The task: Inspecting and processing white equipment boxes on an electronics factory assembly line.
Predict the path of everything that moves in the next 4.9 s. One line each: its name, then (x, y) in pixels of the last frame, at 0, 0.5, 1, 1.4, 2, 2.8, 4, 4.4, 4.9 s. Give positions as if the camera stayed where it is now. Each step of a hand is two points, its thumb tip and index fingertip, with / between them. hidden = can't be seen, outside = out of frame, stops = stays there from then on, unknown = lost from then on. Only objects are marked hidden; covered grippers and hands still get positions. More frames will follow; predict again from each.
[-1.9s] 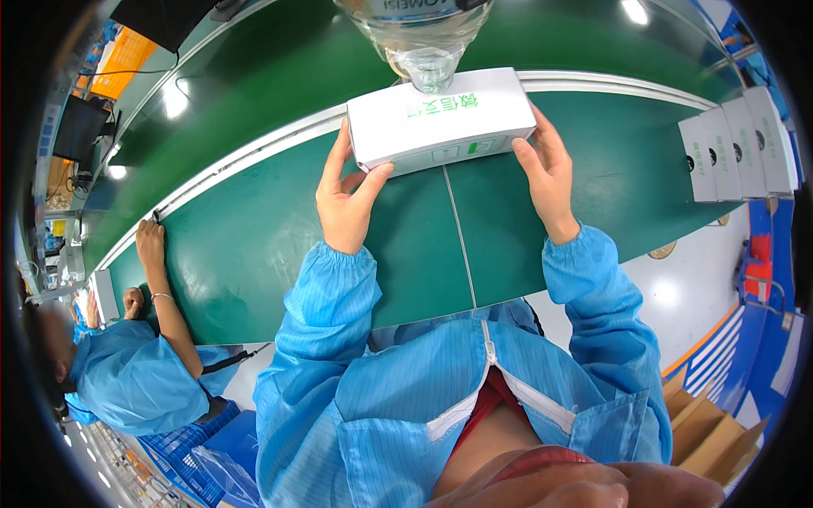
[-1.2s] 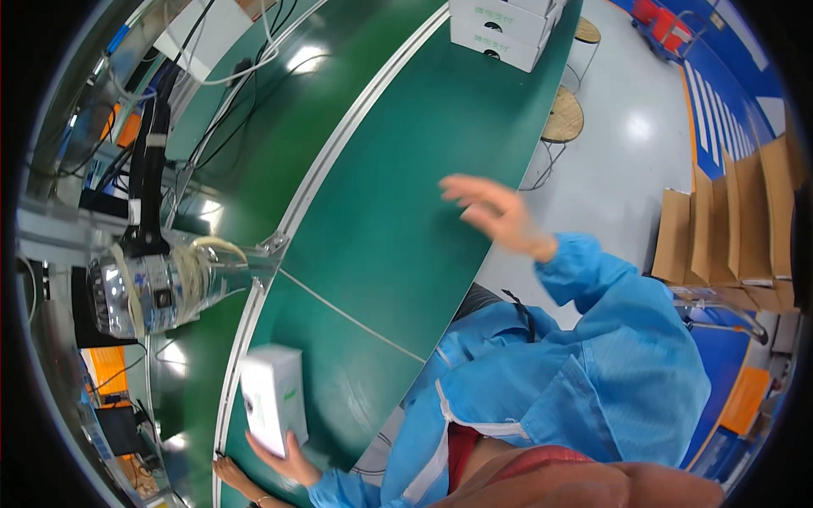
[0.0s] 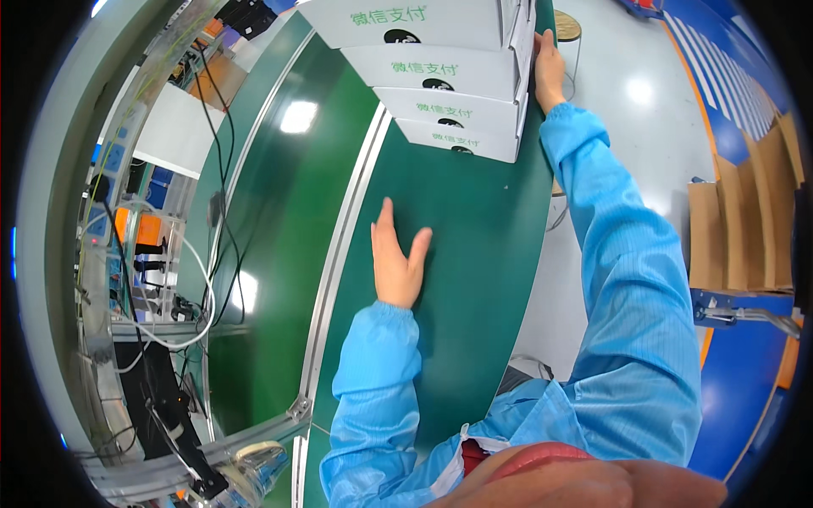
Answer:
stack of white boxes: (445, 74) (447, 73) (431, 85) (395, 183) (384, 305) stops
white box with green print: (413, 19) (373, 41) (382, 72) (377, 229) (337, 377) (347, 469) (327, 415) stops
white box with green print: (434, 70) (432, 109) (435, 155) (412, 233) (356, 436) stops
white box with green print: (448, 110) (454, 148) (456, 195) (438, 262) (398, 395) stops
left hand: (424, 231)/(389, 200) (400, 134)/(378, 123) (418, 183)/(377, 162) (441, 336)/(381, 317) (293, 430)/(242, 386) (367, 495)/(323, 473) (343, 462)/(297, 455) (338, 464)/(292, 455) (338, 467)/(289, 461)
right hand: (547, 33)/(533, 36) (539, 24)/(516, 23) (505, 39)/(488, 47) (454, 103)/(438, 111) (638, 215)/(565, 110) (384, 460)/(339, 420) (350, 414)/(321, 385) stops

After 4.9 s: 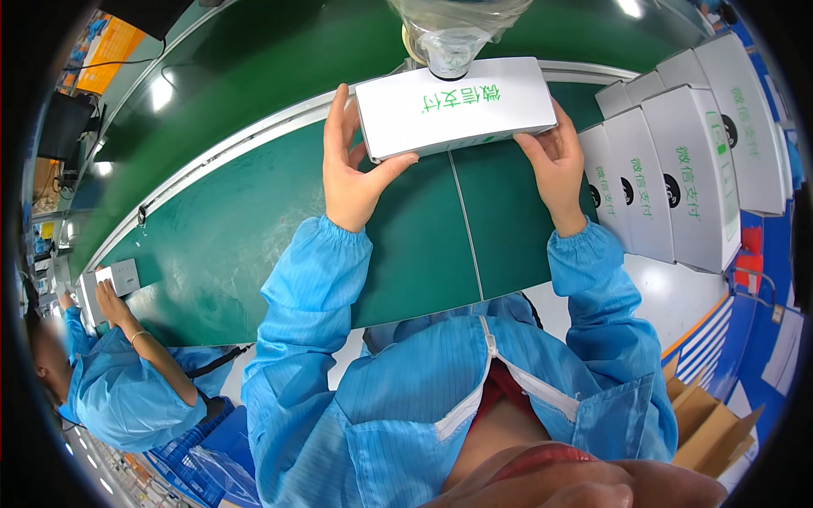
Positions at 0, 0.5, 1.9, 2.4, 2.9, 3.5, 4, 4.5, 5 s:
white box with green print: (453, 108) (453, 106) (455, 105) (455, 104) (456, 105) (456, 103) (258, 194) (119, 290) (119, 290)
white box with green print: (692, 178) (692, 178) (692, 178) (692, 178) (692, 178) (692, 178) (692, 178) (692, 178) (566, 172)
left hand: (409, 157)/(342, 88) (414, 155)/(339, 88) (407, 151)/(342, 87) (407, 151)/(342, 86) (408, 150)/(341, 85) (413, 152)/(341, 86) (255, 250)/(212, 218) (578, 290)/(580, 197) (524, 237)/(506, 146)

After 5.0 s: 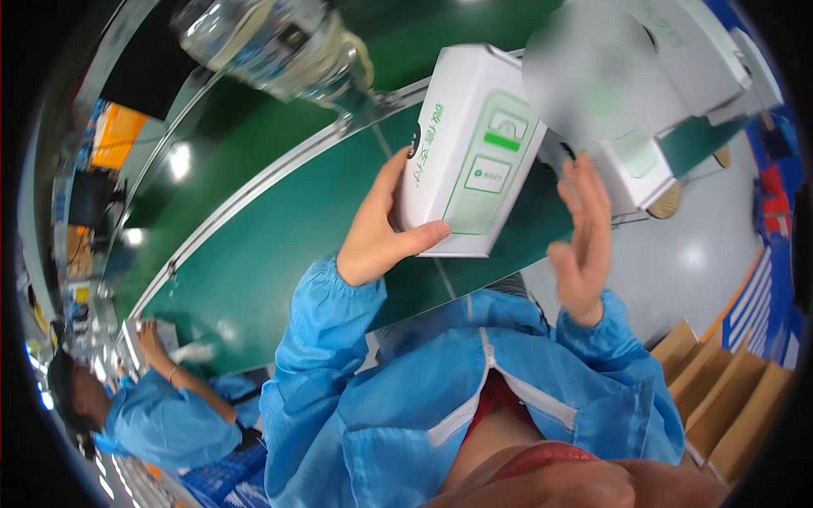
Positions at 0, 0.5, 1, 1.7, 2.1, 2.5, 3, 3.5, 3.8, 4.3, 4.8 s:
white box with green print: (470, 152) (386, 159) (390, 130) (386, 127) (392, 133) (386, 127) (388, 127) (395, 127) (399, 127) (384, 127) (396, 126)
left hand: (445, 223)/(424, 150) (358, 204)/(319, 166) (362, 186)/(315, 144) (358, 182)/(316, 144) (360, 190)/(319, 151) (358, 184)/(309, 148) (356, 182)/(300, 148) unknown
right hand: (535, 248)/(573, 174) (441, 173)/(446, 112) (447, 141)/(458, 90) (455, 135)/(464, 92) (464, 143)/(474, 98) (459, 135)/(469, 92) (458, 133)/(467, 90) unknown

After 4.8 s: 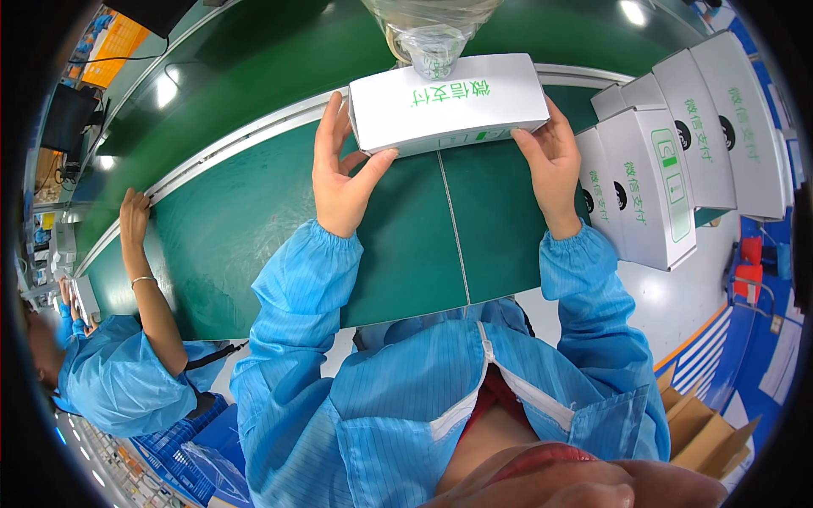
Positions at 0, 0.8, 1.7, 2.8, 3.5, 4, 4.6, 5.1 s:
white box with green print: (448, 104) (423, 129) (113, 279) stops
white box with green print: (645, 188) (645, 188) (602, 179) (443, 106) stops
left hand: (390, 153)/(337, 96) (385, 193)/(349, 118) (590, 227)/(571, 189) (389, 156)/(353, 107) (391, 155)/(352, 107) (393, 155)/(333, 100) stops
right hand: (516, 132)/(535, 92) (502, 169)/(518, 120) (586, 289)/(618, 256) (509, 136)/(526, 90) stops

